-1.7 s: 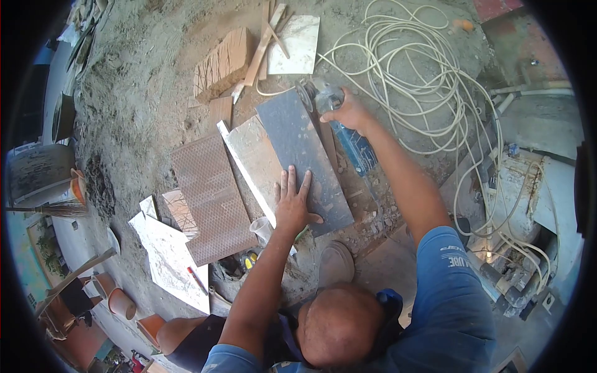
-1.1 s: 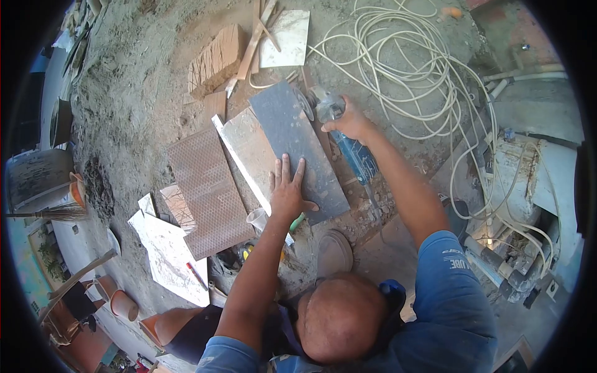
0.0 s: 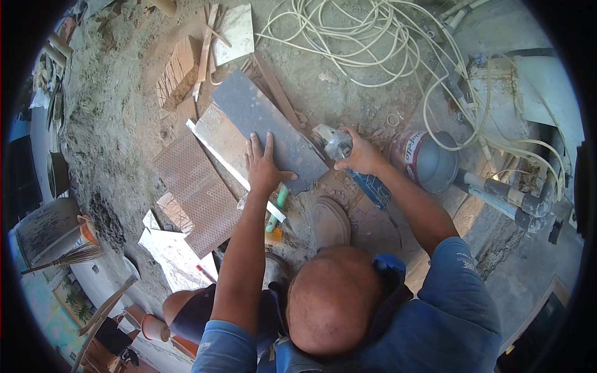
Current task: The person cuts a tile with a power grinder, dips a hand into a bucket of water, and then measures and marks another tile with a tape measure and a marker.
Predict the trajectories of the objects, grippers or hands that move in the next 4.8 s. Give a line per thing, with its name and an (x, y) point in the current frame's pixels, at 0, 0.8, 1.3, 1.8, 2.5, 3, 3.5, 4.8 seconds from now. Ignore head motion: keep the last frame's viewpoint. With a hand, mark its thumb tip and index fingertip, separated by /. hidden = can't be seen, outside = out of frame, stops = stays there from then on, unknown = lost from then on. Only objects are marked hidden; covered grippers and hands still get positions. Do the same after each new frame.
blue angle grinder: (356, 170) (374, 194) (369, 190) (359, 161) (345, 151) (348, 153) stops
dark gray rectangular tile: (269, 131) (270, 132) (268, 131) (261, 133) (226, 120) (226, 121) (233, 121) (263, 134)
left hand: (292, 179)/(268, 133) (292, 179)/(269, 133) (306, 197)/(289, 156) (272, 188)/(274, 160) (209, 165)/(212, 140) (208, 167)/(211, 140) (216, 174)/(217, 146) (294, 195)/(287, 176)
right hand: (338, 167)/(343, 127) (363, 198)/(366, 161) (382, 163)/(368, 167) (363, 151)/(343, 157) (348, 142)/(330, 149) (350, 142)/(332, 150) (350, 142)/(332, 150) (363, 133)/(337, 153)

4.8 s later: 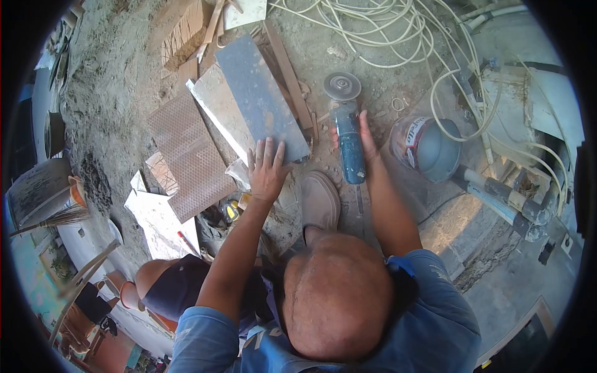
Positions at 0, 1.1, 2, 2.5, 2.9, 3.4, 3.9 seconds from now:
left hand: (286, 164)/(280, 142) (315, 152)/(284, 134) (300, 143)/(270, 128) (188, 152)/(183, 149) (189, 249)/(186, 250) (196, 250)/(194, 253) (201, 255)/(200, 255)
right hand: (366, 110)/(336, 125) (339, 120)/(341, 116) (337, 125)/(372, 110) (323, 171)/(345, 144) (331, 183)/(333, 161) (316, 186)/(314, 165) (319, 185)/(317, 166)

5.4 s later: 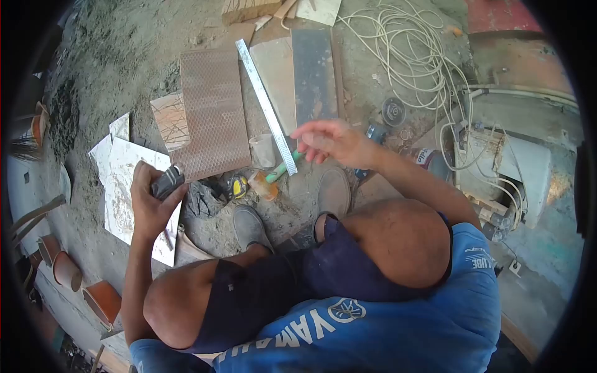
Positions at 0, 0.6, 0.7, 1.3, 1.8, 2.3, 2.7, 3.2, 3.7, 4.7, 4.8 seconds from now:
dark gray rectangular tile: (314, 79) (314, 88) (311, 88) (309, 81) (317, 97) stops
black tape measure: (167, 183) (291, 136) (291, 136) (307, 139) (315, 154) (284, 151) (294, 148) (184, 192) (164, 246) (300, 101) (298, 101)
white marker with red label: (166, 218) (166, 218) (166, 218) (166, 218) (166, 218) (166, 218) (166, 218) (166, 218) (162, 225) (354, 30) (349, 25)
red marker cap: (162, 207) (162, 207) (162, 207) (162, 207) (162, 207) (162, 207) (162, 207) (159, 212) (156, 216) (365, 5) outside
left hand: (180, 190)/(161, 182) (301, 149)/(291, 139) (302, 144)/(289, 138) (316, 148)/(300, 138) (327, 164)/(316, 148) (293, 153)/(288, 152) (304, 150)/(297, 152) (201, 180)/(204, 189) (167, 236)/(161, 242) (354, 79)/(337, 66) (350, 72)/(335, 61)
right hand: (303, 138)/(295, 139) (333, 124)/(345, 117) (330, 123)/(342, 115) (317, 125)/(321, 101) (322, 155)/(322, 150) (340, 142)/(344, 140) (345, 139)/(354, 133) (346, 124)/(345, 110) (316, 144)/(316, 129) (344, 31)/(321, 36) (356, 11)/(324, 25)

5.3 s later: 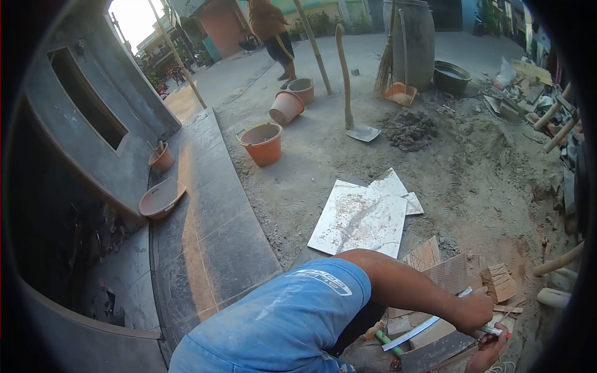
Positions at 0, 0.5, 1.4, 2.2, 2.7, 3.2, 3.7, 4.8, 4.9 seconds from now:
black tape measure: (471, 326) (452, 327) (438, 336) (479, 319) (481, 341) (482, 346) (487, 341) stops
white marker with red label: (491, 330) (479, 350) (459, 361) (502, 292) (506, 307) (506, 310) (511, 304) (509, 317) (509, 315)
red marker cap: (507, 336) (495, 357) hidden (486, 336) (484, 341) (483, 344) (493, 342) (495, 358) (496, 355)
left hand: (472, 329)/(474, 322) (457, 354)/(461, 339) (453, 365)/(453, 351) (512, 293)/(503, 303) (511, 321)/(506, 323) (507, 329)/(504, 330) (516, 322)/(510, 325) (528, 309)/(512, 327) (527, 309)/(511, 327)
right hand: (508, 330)/(497, 326) (497, 355)/(496, 357) unknown

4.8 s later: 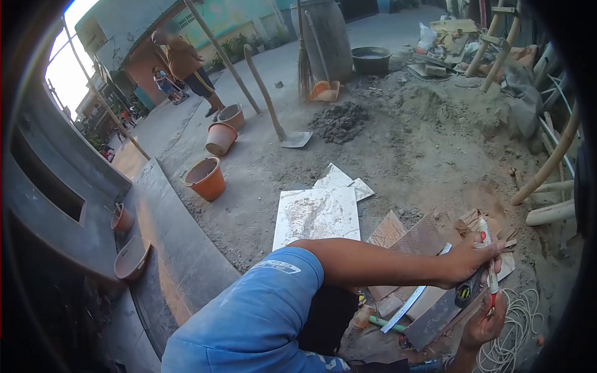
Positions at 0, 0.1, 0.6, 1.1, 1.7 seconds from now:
black tape measure: (467, 290) (466, 288) (466, 279) (463, 287) (467, 269)
white marker with red label: (489, 256) (488, 254) (486, 240) (485, 253) (482, 242)
red marker cap: (493, 300) (494, 297) (485, 283) (486, 281) (487, 279)
left hand: (503, 240)/(495, 265) (503, 240)/(493, 265) (501, 230)/(493, 253) (500, 241)/(492, 259) (492, 227)/(485, 240)
right hand: (490, 299)/(502, 293) (489, 298)/(499, 290) (492, 285)/(495, 277) (494, 293)/(482, 291) (499, 285)/(484, 278)

